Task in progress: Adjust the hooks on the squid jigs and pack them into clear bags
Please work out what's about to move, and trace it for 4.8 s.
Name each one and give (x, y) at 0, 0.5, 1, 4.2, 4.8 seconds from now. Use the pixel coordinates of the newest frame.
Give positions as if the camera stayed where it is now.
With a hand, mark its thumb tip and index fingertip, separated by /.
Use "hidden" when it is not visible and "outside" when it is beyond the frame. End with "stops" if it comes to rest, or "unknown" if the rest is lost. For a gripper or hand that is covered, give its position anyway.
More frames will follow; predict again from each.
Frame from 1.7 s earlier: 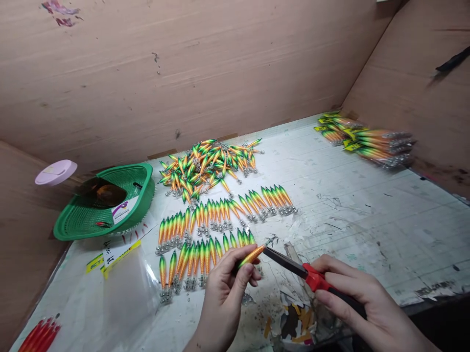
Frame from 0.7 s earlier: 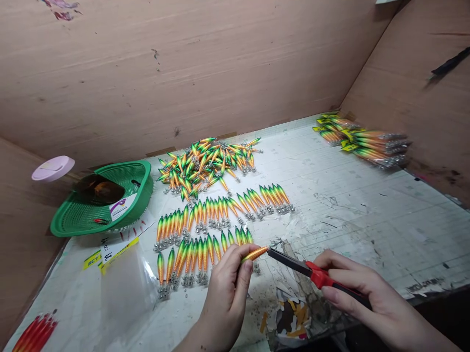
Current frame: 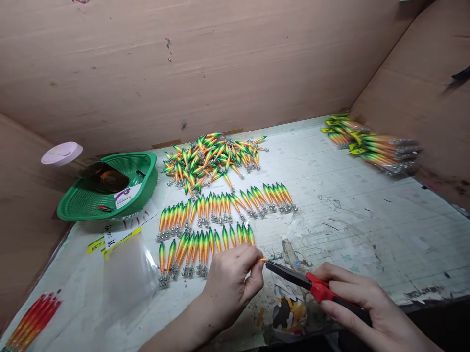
red and black pliers: (316, 286) (372, 270) (319, 271) hidden hidden
green and orange squid jig: (258, 260) (233, 228) (264, 243) hidden hidden
left hand: (260, 258)/(263, 271) (234, 227)/(233, 240) (268, 242)/(272, 251) (177, 153)/(171, 152) (182, 169)/(191, 165)
right hand: (322, 300)/(320, 321) (373, 292)/(367, 293) (326, 287)/(321, 299) unknown

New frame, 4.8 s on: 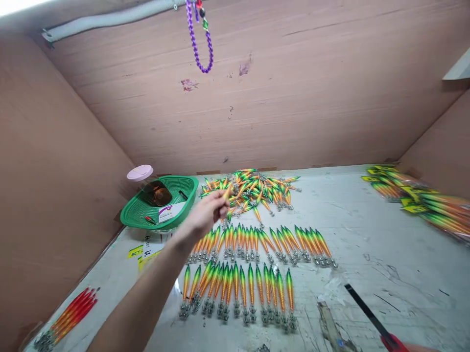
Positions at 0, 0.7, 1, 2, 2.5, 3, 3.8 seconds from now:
red and black pliers: hidden (367, 350) outside outside outside outside outside
green and orange squid jig: (226, 195) (291, 291) (295, 288) (303, 302) (300, 301) stops
left hand: (224, 198)/(231, 196) (300, 297)/(301, 288) (306, 297)/(304, 289) (308, 314)/(312, 294) (299, 311)/(313, 288) (297, 310)/(313, 287) (292, 314)/(306, 286)

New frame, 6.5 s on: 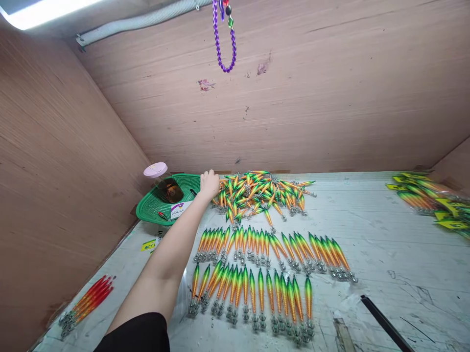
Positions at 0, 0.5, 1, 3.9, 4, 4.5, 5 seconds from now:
red and black pliers: hidden hidden outside hidden (354, 349) outside outside
green and orange squid jig: hidden (234, 184) (299, 294) hidden hidden hidden hidden
green and orange squid jig: hidden hidden hidden (273, 261) (283, 274) (295, 303) (287, 306)
left hand: (224, 184)/(220, 178) (237, 181)/(242, 186) (300, 296)/(313, 308) (264, 270)/(268, 256) (276, 284)/(275, 267) (299, 317)/(303, 298) (292, 313)/(297, 297)

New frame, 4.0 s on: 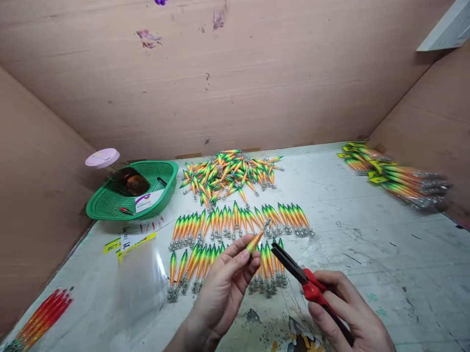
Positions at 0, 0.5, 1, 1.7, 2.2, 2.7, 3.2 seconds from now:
red and black pliers: (311, 286) (315, 294) (312, 300) (320, 299) (321, 305) (322, 307) (329, 311)
green and orange squid jig: (254, 242) (264, 265) (257, 269) (260, 271) stops
left hand: (248, 252)/(247, 238) (267, 275)/(271, 258) (261, 274)/(267, 259) (258, 279)/(272, 260) (259, 282)/(273, 265) (262, 281)/(272, 267) (260, 275)/(275, 269)
right hand: (312, 305)/(306, 299) (316, 315)/(311, 311) (314, 320)/(317, 326) (323, 324)/(316, 318) (328, 328)/(325, 337) (329, 325)/(321, 338) (340, 327)/(340, 351)

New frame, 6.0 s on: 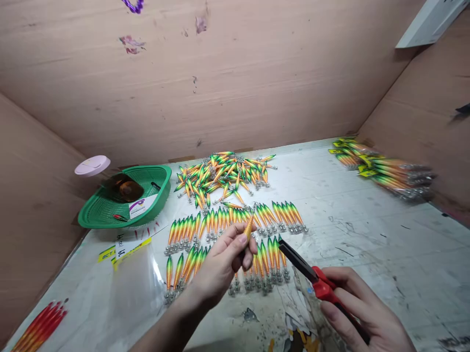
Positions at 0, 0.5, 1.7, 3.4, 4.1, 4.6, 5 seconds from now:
red and black pliers: (320, 285) (323, 289) (324, 296) hidden hidden (321, 295) (318, 299)
green and orange squid jig: (248, 230) (261, 255) (265, 261) hidden hidden hidden hidden
green and orange squid jig: (234, 206) (234, 206) (234, 206) (241, 204) (232, 196) (269, 244) (263, 257)
left hand: (249, 235)/(253, 236) (268, 263)/(264, 256) (269, 267)/(275, 251) (246, 210)/(254, 211) (232, 199)/(234, 198) (262, 254)/(273, 241) (260, 269)/(270, 252)

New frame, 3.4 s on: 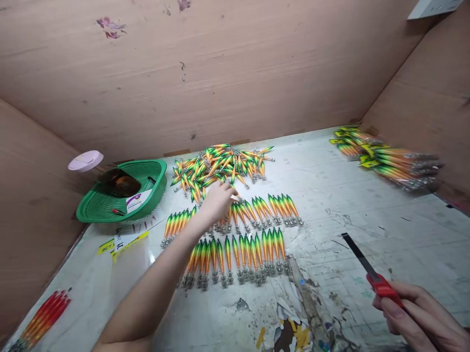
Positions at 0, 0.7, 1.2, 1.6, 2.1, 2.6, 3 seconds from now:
green and orange squid jig: (233, 198) (225, 190) (251, 239) (244, 253) (238, 257) (242, 260) (245, 262)
left hand: (241, 204)/(249, 205) (226, 193)/(229, 192) (250, 248)/(262, 235) (248, 262)/(258, 246) (244, 267)/(256, 247) (245, 275)/(256, 252) (244, 275)/(257, 253)

